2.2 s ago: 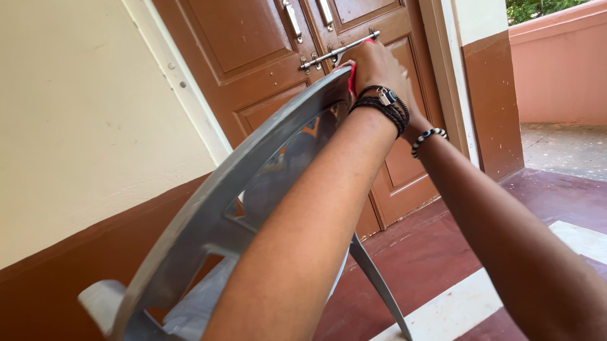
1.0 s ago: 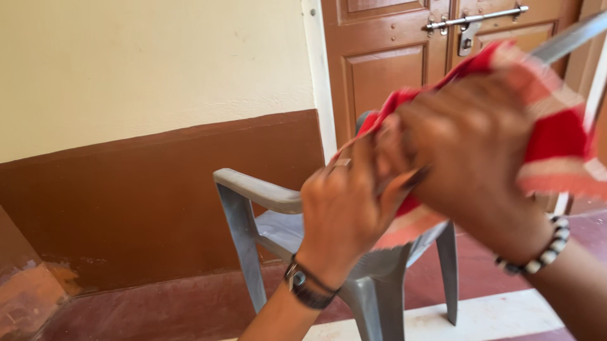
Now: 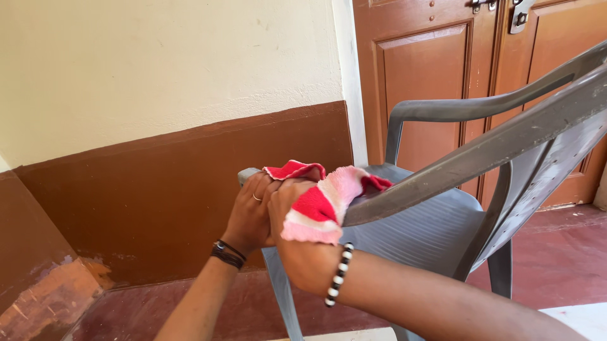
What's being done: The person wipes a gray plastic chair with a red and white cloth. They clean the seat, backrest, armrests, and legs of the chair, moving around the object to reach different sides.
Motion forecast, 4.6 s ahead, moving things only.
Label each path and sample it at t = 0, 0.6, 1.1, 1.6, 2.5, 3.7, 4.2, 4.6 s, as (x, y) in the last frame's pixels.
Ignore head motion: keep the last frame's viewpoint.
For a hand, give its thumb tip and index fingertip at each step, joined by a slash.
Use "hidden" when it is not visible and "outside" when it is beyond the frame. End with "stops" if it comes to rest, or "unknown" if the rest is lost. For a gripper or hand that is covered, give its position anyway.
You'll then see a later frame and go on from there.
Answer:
red and white striped cloth: (324, 194) (297, 185) (313, 190) (408, 199) (501, 159) (370, 196) (342, 205) (380, 273)
left hand: (293, 219)/(281, 180) (266, 191)/(268, 176) (280, 218)/(280, 173) (349, 265)/(334, 203) (529, 155)/(504, 138) (343, 206)/(337, 189) (300, 262)/(295, 221) (363, 310)/(378, 278)
right hand: (301, 210)/(310, 193) (266, 211)/(268, 188) (297, 224)/(290, 188) (380, 231)/(358, 202) (535, 141)/(530, 122) (348, 203)/(355, 197) (344, 255)/(319, 217) (394, 306)/(382, 274)

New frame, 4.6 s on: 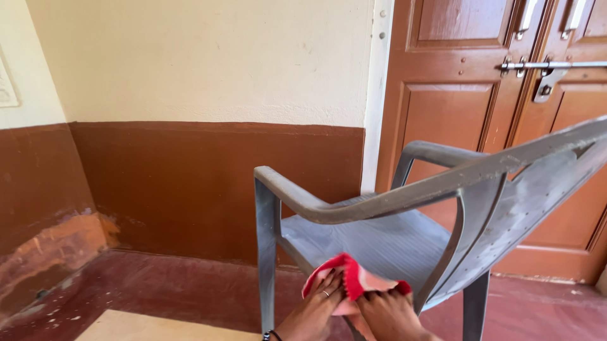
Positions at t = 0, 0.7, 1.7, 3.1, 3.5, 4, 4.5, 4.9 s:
red and white striped cloth: (353, 280) (359, 254) (342, 258) outside outside outside outside outside
left hand: (329, 308)/(349, 284) (354, 255)/(348, 246) (354, 265)/(334, 246) outside outside outside outside outside
right hand: (359, 314)/(355, 284) (343, 271)/(346, 272) (341, 285)/(347, 271) outside outside outside outside outside

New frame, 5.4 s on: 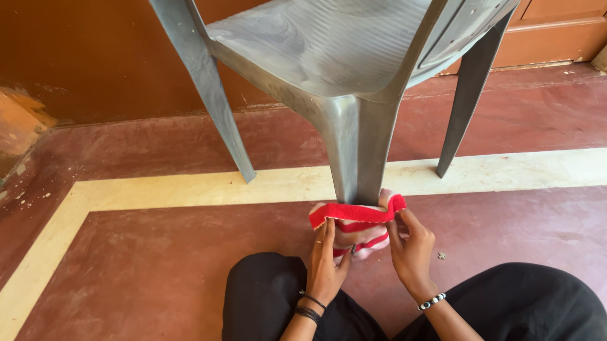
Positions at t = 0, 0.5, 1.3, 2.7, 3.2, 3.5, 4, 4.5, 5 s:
red and white striped cloth: (357, 225) (361, 199) (358, 230) (355, 222) (358, 233) (360, 257) (361, 264) (367, 267) (374, 262)
left hand: (350, 249)/(328, 215) (346, 218)/(328, 191) (352, 236)/(350, 232) (345, 233)/(347, 231) (341, 240)/(341, 238) (340, 248)/(337, 254) (327, 258)/(334, 250) (332, 242)/(328, 245) (346, 253)/(340, 255)
right hand: (389, 218)/(393, 203) (368, 221)/(376, 205) (363, 232)/(368, 225) (365, 230)/(366, 230) (376, 241)/(382, 239) (374, 255)/(389, 259) (378, 261)/(365, 239) (382, 254)/(386, 256) (392, 239)/(388, 230)

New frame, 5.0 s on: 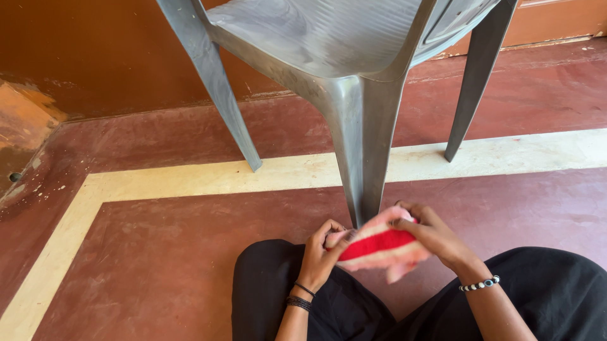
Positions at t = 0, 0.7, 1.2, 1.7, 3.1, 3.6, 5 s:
red and white striped cloth: (377, 245) (363, 222) (368, 168) (362, 188) (363, 194) (361, 206) (370, 181)
left hand: (350, 236)/(344, 239) (334, 224)/(324, 208) (355, 205)/(350, 167) (354, 221)/(352, 187) (364, 244)/(346, 201) (345, 238)/(351, 207) (350, 220)/(351, 197)
right hand: (395, 222)/(392, 214) (395, 208)/(390, 197) (377, 213)/(386, 169) (374, 233)/(373, 185) (367, 236)/(367, 188) (371, 257)/(364, 202) (371, 220)/(367, 185)

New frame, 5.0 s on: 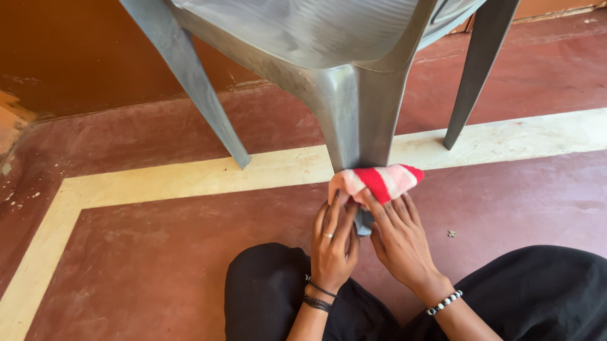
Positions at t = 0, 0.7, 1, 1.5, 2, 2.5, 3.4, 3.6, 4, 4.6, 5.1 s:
red and white striped cloth: (374, 184) (369, 212) (363, 234) (352, 234) (368, 210) (386, 222) (361, 178) (359, 191) (363, 229) (364, 227) (360, 179)
left hand: (352, 228)/(353, 204) (345, 228)/(343, 216) (329, 237)/(330, 223) (297, 227)/(308, 220) (344, 227)/(324, 202) (333, 230)/(330, 222) (357, 192)/(339, 168) (355, 194)/(353, 186) (358, 222)/(353, 215) (357, 224)/(353, 218) (353, 190)/(326, 155)
right hand: (375, 227)/(370, 191) (369, 236)/(368, 212) (393, 227)/(396, 211) (433, 202)/(424, 191) (396, 214)/(416, 190) (421, 213)/(443, 201) (373, 202)/(397, 163) (374, 202)/(376, 185) (373, 223)/(371, 211) (375, 222)/(374, 207) (384, 195)/(392, 172)

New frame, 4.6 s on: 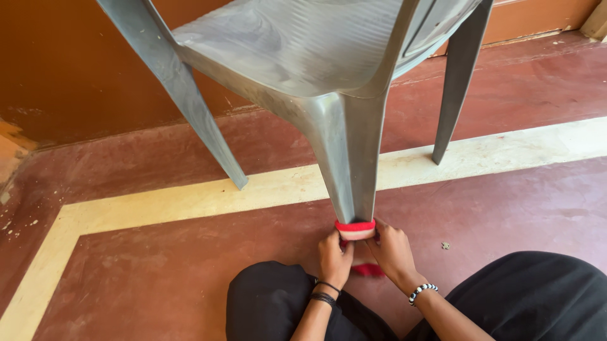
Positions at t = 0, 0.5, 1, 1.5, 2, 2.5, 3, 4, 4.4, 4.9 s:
red and white striped cloth: (358, 241) (350, 194) (352, 207) (355, 228) (357, 246) (350, 230) (350, 208) (352, 235) (352, 239) (357, 214)
left hand: (352, 238)/(348, 232) (345, 204)/(317, 173) (347, 210)/(338, 205) (353, 228)/(346, 219) (351, 247)/(350, 235) (345, 236)/(324, 217) (351, 221)/(335, 195) (352, 242)/(348, 229) (356, 252)/(342, 224) (349, 236)/(319, 208)
right hand: (369, 235)/(368, 220) (374, 208)/(381, 186) (366, 213)/(366, 202) (364, 229)/(367, 219) (373, 245)/(366, 241) (370, 235)/(369, 216) (369, 227)/(371, 193) (373, 277)/(363, 233) (365, 268)/(362, 235) (361, 235)/(365, 200)

